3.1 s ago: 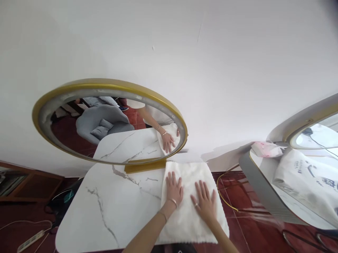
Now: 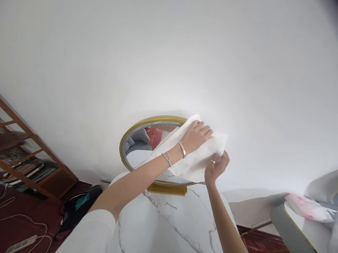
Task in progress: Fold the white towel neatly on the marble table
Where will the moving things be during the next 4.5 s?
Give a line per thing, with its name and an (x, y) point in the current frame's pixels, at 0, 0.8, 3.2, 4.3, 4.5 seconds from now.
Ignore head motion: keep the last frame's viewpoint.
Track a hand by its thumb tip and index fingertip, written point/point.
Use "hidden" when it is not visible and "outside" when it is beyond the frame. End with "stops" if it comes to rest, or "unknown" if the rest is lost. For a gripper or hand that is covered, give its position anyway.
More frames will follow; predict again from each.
white towel: (190, 152) (167, 143) (159, 182) (162, 184) (163, 183)
left hand: (210, 136)/(208, 132) (148, 123)/(150, 119) (139, 184)/(145, 182) (146, 183)/(146, 184) (149, 184)/(149, 188)
right hand: (216, 155)/(220, 149) (172, 124)/(172, 118) (144, 179)/(140, 180) unknown

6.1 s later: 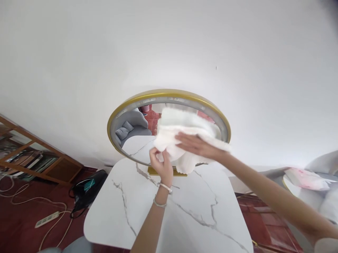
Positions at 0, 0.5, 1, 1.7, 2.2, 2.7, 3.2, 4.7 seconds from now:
white towel: (187, 148) (208, 151) (196, 175) (198, 191) (201, 201) (200, 204) (202, 211) (124, 221)
left hand: (164, 149)/(161, 150) (190, 151)/(188, 152) (180, 175)/(180, 175) (176, 191)/(180, 184) (177, 195)/(183, 193) (169, 199)/(168, 196) (164, 205)/(162, 207) (80, 195)/(83, 193)
right hand: (188, 152)/(176, 146) (214, 152)/(202, 148) (193, 182)/(187, 181) (189, 179)/(192, 172) (185, 181)/(185, 181) (212, 182)/(209, 183) (220, 195)/(219, 193) (177, 193)/(178, 187)

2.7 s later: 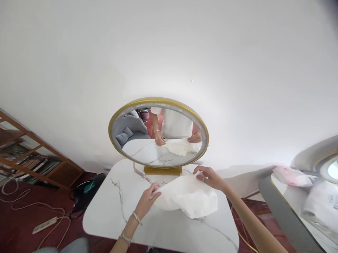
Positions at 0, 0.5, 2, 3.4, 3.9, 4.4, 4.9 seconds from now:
white towel: (187, 195) (188, 200) (119, 200) (126, 188) (116, 207) (118, 204) (122, 212)
left hand: (161, 191)/(161, 190) (156, 198)/(155, 200) (85, 182)/(87, 182) (132, 166)/(132, 161) (108, 204)/(108, 192) (111, 197)/(111, 185) (118, 224)/(119, 205)
right hand: (197, 175)/(195, 176) (201, 183)/(202, 183) (162, 177)/(164, 175) unknown

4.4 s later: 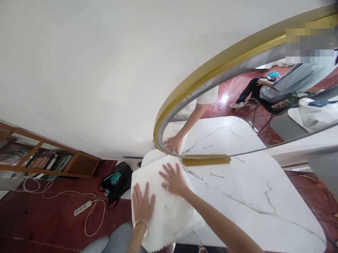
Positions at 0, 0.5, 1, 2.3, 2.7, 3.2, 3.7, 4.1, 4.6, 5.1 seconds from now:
white towel: (164, 202) (171, 210) (181, 206) (205, 193) (232, 200) (234, 210) (240, 182) (247, 174) (284, 218) (277, 213)
left hand: (151, 194)/(148, 182) (169, 221)/(165, 203) (181, 207)/(179, 193) (203, 176)/(202, 165) (229, 185)/(230, 172) (236, 208)/(239, 194) (235, 164)/(233, 153) (246, 154)/(245, 145) (290, 209)/(294, 196) (282, 225)/(279, 204)
right hand: (162, 184)/(159, 172) (173, 208)/(172, 185) (190, 193)/(187, 179) (212, 184)/(207, 170) (238, 193)/(236, 179) (250, 229)/(244, 208) (241, 167)/(235, 156) (252, 157)/(247, 147) (293, 218)/(295, 202) (284, 206)/(284, 191)

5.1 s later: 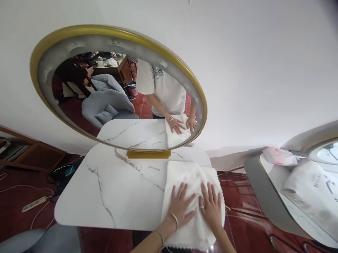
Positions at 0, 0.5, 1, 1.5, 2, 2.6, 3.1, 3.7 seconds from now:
white towel: (193, 204) (186, 189) (167, 201) (124, 203) (123, 202) (119, 200) (110, 187) (117, 144)
left hand: (194, 213)/(196, 195) (188, 191)/(188, 176) (168, 207)/(170, 190) (119, 193)/(120, 180) (111, 179)/(115, 175) (103, 177)/(103, 176) (82, 161)/(83, 163) (84, 136)/(92, 136)
right hand: (201, 198)/(203, 185) (193, 179)/(195, 169) (174, 193)/(179, 180) (133, 192)/(133, 179) (145, 171)/(149, 173) (139, 170)/(142, 168) (142, 155)/(141, 153) (124, 143)/(115, 144)

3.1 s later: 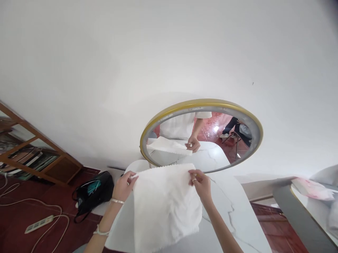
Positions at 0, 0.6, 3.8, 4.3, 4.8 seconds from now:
white towel: (166, 205) (167, 163) (175, 173) (189, 152) (216, 110)
left hand: (138, 177)/(135, 179) (143, 153)/(144, 154) (168, 169)/(168, 171) unknown
right hand: (191, 175)/(188, 173) (173, 162)/(164, 163) unknown

